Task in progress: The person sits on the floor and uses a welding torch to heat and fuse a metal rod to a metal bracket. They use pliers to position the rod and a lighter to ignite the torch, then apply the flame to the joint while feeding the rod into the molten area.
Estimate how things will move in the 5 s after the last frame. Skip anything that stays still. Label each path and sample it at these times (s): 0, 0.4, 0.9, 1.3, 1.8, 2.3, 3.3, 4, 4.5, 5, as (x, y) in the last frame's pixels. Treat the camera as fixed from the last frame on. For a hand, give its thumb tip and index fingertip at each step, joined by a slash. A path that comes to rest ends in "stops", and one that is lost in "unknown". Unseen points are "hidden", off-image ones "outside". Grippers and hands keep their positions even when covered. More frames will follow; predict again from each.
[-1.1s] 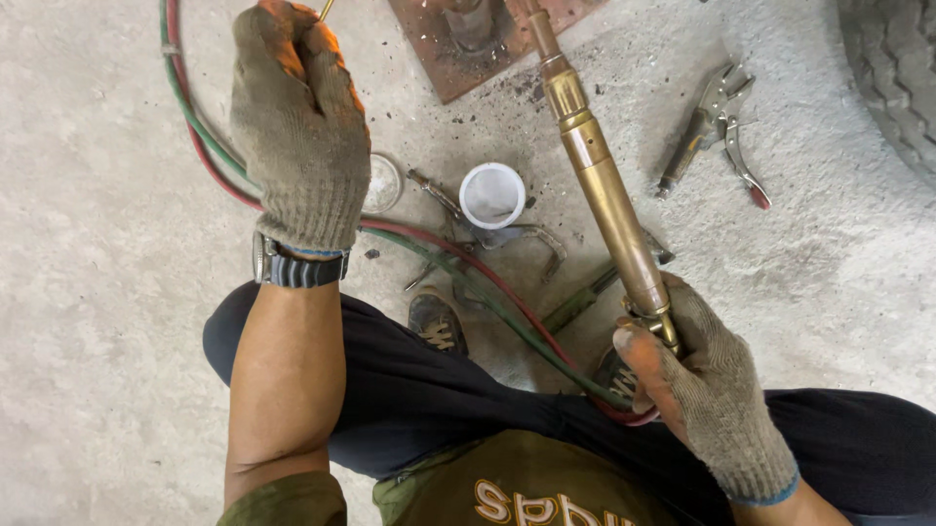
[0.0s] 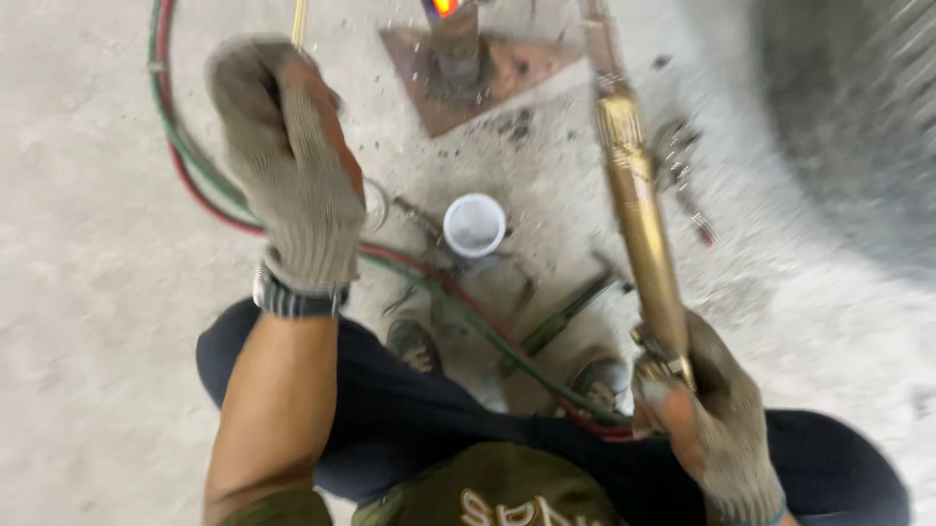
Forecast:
brass welding torch with hoses: (633, 197) (800, 158) (701, 240) (695, 250) (682, 246) (677, 240) (674, 244) (662, 238) (657, 233) (654, 232)
thin bent brass filler rod: (300, 22) (669, 168) (722, 214) (704, 216) (693, 207) (679, 201) (676, 207) (663, 198) stops
left hand: (313, 69)/(316, 70) (633, 247)/(671, 211) (675, 289)/(701, 256) (663, 290)/(679, 243) (649, 276)/(668, 243) (654, 270)/(668, 239) (646, 278)/(666, 235) (642, 265)/(662, 237) (632, 261)/(646, 214) (634, 256)/(648, 216)
right hand: (651, 375)/(648, 319) (797, 437)/(795, 377) (728, 414)/(755, 390) (718, 417)/(739, 381) (711, 406)/(718, 371) (708, 399)/(716, 365) (702, 395)/(707, 362) (697, 386)/(698, 353) (684, 375)/(684, 348) (686, 382)/(686, 351)

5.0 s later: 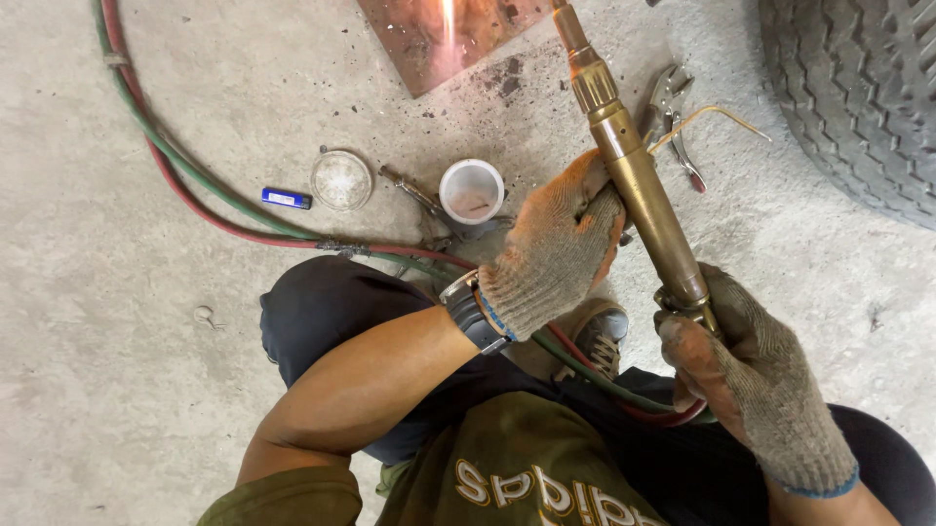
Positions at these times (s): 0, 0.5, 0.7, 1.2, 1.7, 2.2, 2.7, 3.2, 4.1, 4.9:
brass welding torch with hoses: (635, 175) (839, 199) (851, 204) (768, 159) (692, 137) (855, 108) (887, 114) (789, 150) outside outside
thin bent brass filler rod: (687, 121) (695, 159) (678, 177) (582, 180) (577, 185) (573, 190) (574, 176) (575, 162) stops
locking pliers with red tip: (668, 120) (668, 120) (668, 120) (668, 120) (668, 120) (668, 120) (668, 120) (668, 120) (668, 120) (584, 188)
left hand: (622, 200)/(636, 156) (610, 227)/(636, 198) (596, 239)/(615, 212) (546, 206)/(546, 190) (554, 152)/(550, 137) (530, 200)/(535, 198) (523, 170)/(512, 160) (300, 144)/(286, 139) (610, 182)/(584, 159) (527, 206)/(481, 190)
right hand: (673, 324)/(665, 293) (815, 431)/(752, 324) (834, 404)/(769, 329) (775, 342)/(734, 290) (736, 324)/(704, 286) (816, 267)/(765, 244) (839, 248)/(784, 229) (780, 215)/(731, 208) (916, 242)/(851, 198) outside/(882, 144)

